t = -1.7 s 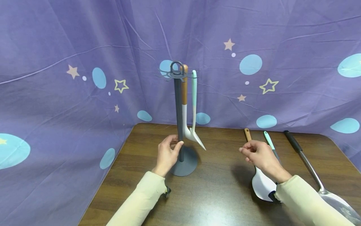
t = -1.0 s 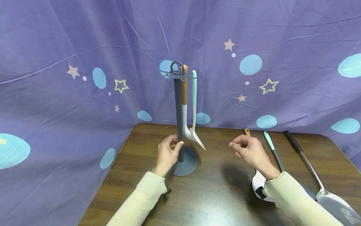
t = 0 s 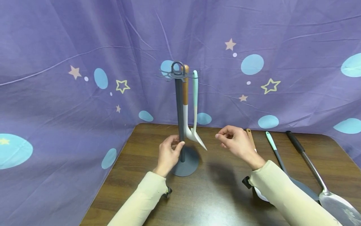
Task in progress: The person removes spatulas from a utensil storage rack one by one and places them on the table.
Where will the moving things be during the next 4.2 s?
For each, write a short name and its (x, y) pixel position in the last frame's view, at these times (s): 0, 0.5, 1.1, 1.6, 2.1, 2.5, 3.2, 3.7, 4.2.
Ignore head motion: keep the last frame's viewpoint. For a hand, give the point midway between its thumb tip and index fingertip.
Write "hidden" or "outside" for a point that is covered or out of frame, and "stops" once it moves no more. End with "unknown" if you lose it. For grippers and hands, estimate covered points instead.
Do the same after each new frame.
white spatula with mint handle: (196, 116) (196, 116) (196, 116) (197, 118) (198, 118) (199, 119) (201, 120) (202, 122) (201, 124)
right hand: (213, 136) (204, 134) (193, 126) (191, 123) (193, 126) (194, 126) (196, 128) stops

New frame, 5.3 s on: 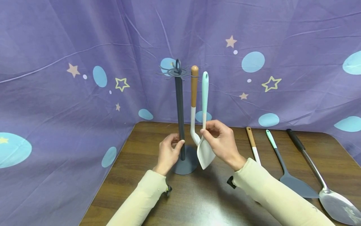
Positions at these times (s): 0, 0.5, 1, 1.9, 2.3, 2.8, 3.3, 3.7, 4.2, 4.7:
white spatula with mint handle: (204, 121) (210, 124) (217, 127) (231, 132) (236, 135) (239, 138) (238, 142) (238, 145) (237, 148) (235, 150)
right hand: (198, 129) (204, 132) (211, 135) (225, 139) (230, 141) (233, 142) (233, 147) (233, 148) (232, 150) (230, 152)

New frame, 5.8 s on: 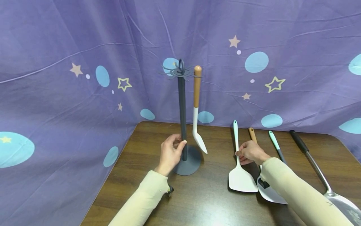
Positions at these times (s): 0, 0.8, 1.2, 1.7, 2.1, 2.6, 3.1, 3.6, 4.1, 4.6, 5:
right hand: (233, 155) (232, 156) (232, 156) (235, 154) (238, 148) (236, 144) (229, 146) (224, 142) (210, 141) (199, 138) (193, 132)

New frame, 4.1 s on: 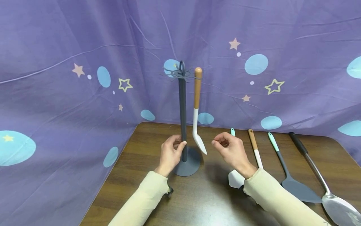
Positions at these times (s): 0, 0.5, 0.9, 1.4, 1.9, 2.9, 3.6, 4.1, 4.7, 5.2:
white spatula with wooden handle: (196, 114) (196, 114) (196, 114) (195, 113) (196, 115) (205, 113) (211, 119) (214, 122) (214, 126) (216, 131)
right hand: (209, 142) (199, 138) (193, 133) (191, 122) (189, 124) (198, 120) (203, 126) (206, 129) (208, 132) (210, 135)

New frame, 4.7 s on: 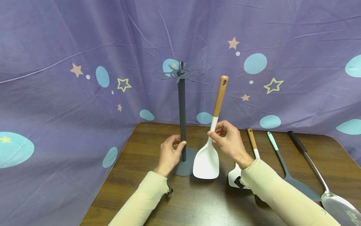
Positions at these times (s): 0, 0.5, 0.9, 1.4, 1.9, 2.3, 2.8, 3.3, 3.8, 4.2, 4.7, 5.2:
white spatula with wooden handle: (214, 126) (215, 130) (215, 136) (215, 142) (214, 146) (216, 147) (218, 149) (216, 152) (215, 154) (214, 154) (213, 157) (214, 158)
right hand: (207, 132) (209, 135) (210, 139) (210, 144) (210, 147) (212, 147) (214, 149) (212, 151) (211, 154) (210, 154) stops

